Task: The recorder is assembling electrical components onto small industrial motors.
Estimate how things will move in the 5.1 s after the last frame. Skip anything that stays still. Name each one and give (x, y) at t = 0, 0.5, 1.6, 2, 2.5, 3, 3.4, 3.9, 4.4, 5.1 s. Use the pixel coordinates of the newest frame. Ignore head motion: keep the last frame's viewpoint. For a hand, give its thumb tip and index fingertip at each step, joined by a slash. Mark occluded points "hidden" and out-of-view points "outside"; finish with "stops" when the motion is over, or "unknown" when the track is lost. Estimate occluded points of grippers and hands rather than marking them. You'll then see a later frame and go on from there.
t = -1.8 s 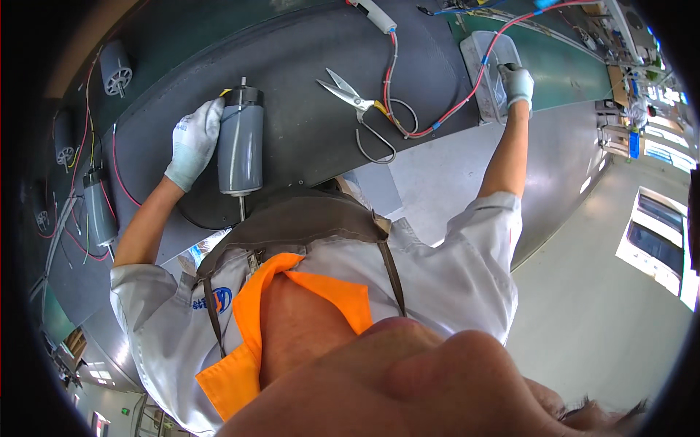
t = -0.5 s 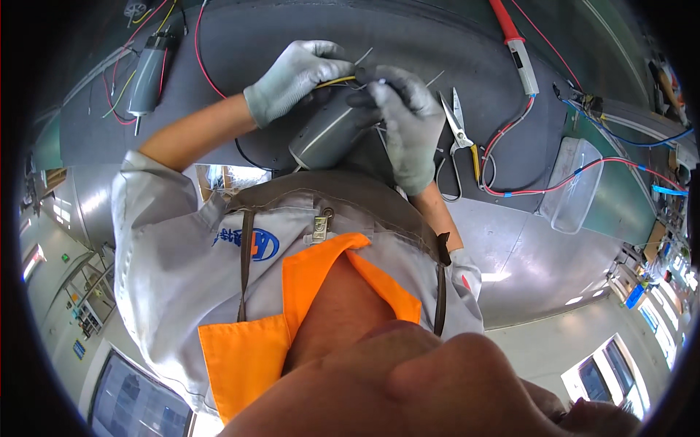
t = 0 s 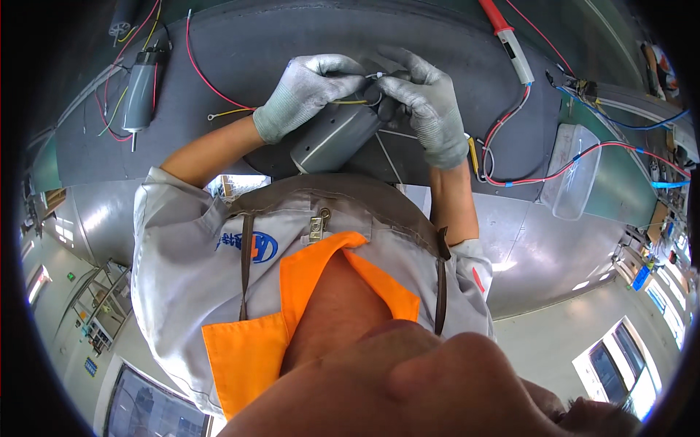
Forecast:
gray cylindrical motor with wires: (338, 133) (350, 140) (352, 143) (343, 140) (343, 140) (343, 140) (343, 140) (321, 65) (245, 12) hidden
scissors with yellow-wrapped handle: (472, 153) (472, 153) (472, 153) (458, 158) (451, 145) (430, 154) (461, 135) (461, 127) stops
white zip tie: (375, 75) (395, 93) (417, 92) (419, 65) (397, 78) (410, 78) (231, 166) hidden hidden hidden
left hand: (358, 83)/(362, 78) (377, 96)/(384, 81) (358, 125)/(365, 104) (402, 92)/(408, 86) (342, 54)/(381, 43) (435, 63)/(435, 50) (218, 183)/(239, 167) (339, 79)/(319, 30) (215, 9)/outside (275, 107)/(294, 100)
right hand: (387, 77)/(382, 54) (419, 91)/(419, 85) (443, 74)/(446, 62) (451, 188)/(467, 159) (465, 176)/(449, 124) (416, 161)/(438, 122) (458, 145)/(475, 120) (342, 58)/(344, 58) (384, 64)/(370, 48) (548, 74)/(541, 67)

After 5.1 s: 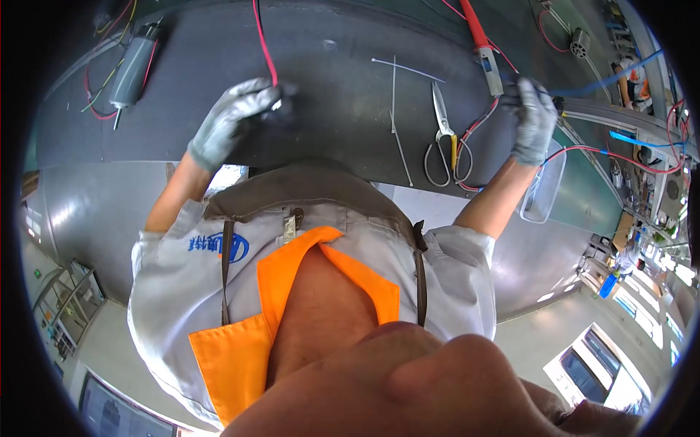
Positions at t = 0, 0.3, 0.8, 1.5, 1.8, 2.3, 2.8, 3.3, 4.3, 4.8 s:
gray cylindrical motor with wires: hidden hidden hidden hidden hidden outside hidden hidden (301, 50) (264, 71)
red and white test probe: (483, 49) (483, 49) (483, 49) (483, 49) (481, 40) outside (516, 66) (508, 68) stops
blue test lead with clip: (536, 95) (377, 118) (379, 92) (362, 86) (338, 72) (340, 71) (352, 62) (467, 15) (537, 105) (537, 105)
left hand: (272, 92)/(289, 90) (294, 53)/(315, 46) (318, 55)/(333, 51) (309, 51)/(332, 50) (294, 40)/(315, 35) (296, 45)/(320, 39) (303, 32)/(323, 29) (271, 54)/(270, 55) (272, 36)/(282, 46) (227, 44)/(242, 66)
right hand: (522, 87)/(517, 82) (356, 118)/(348, 111) (367, 87)/(358, 50) (367, 93)/(377, 46) (485, 60)/(496, 47) outside (505, 79)/(519, 70) (473, 36)/(446, 26) (320, 92)/(340, 47) (282, 31)/(280, 15)

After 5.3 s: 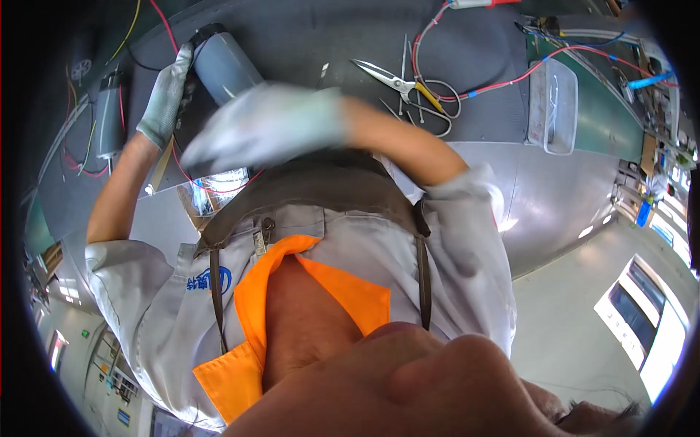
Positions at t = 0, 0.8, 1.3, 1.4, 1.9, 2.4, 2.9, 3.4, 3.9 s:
gray cylindrical motor with wires: (226, 66) (261, 99) (269, 105) (269, 104) (278, 105) (283, 110) stops
white zip tie: (392, 110) (413, 121) (368, 81) (357, 73) (299, 32) (306, 37) stops
left hand: (188, 45)/(190, 78) (251, 47)/(255, 48) (241, 58)/(244, 69) (245, 58)/(249, 74) (280, 53)/(282, 48) (296, 52)/(297, 46) (297, 54)/(300, 50) stops
right hand: (229, 173)/(202, 163) (428, 150)/(419, 150) (295, 99)/(297, 90) (297, 99)/(296, 87) (304, 36)/(302, 18) (311, 47)/(305, 19) (323, 39)/(333, 3) (325, 40)/(327, 6) (318, 40)/(321, 8)

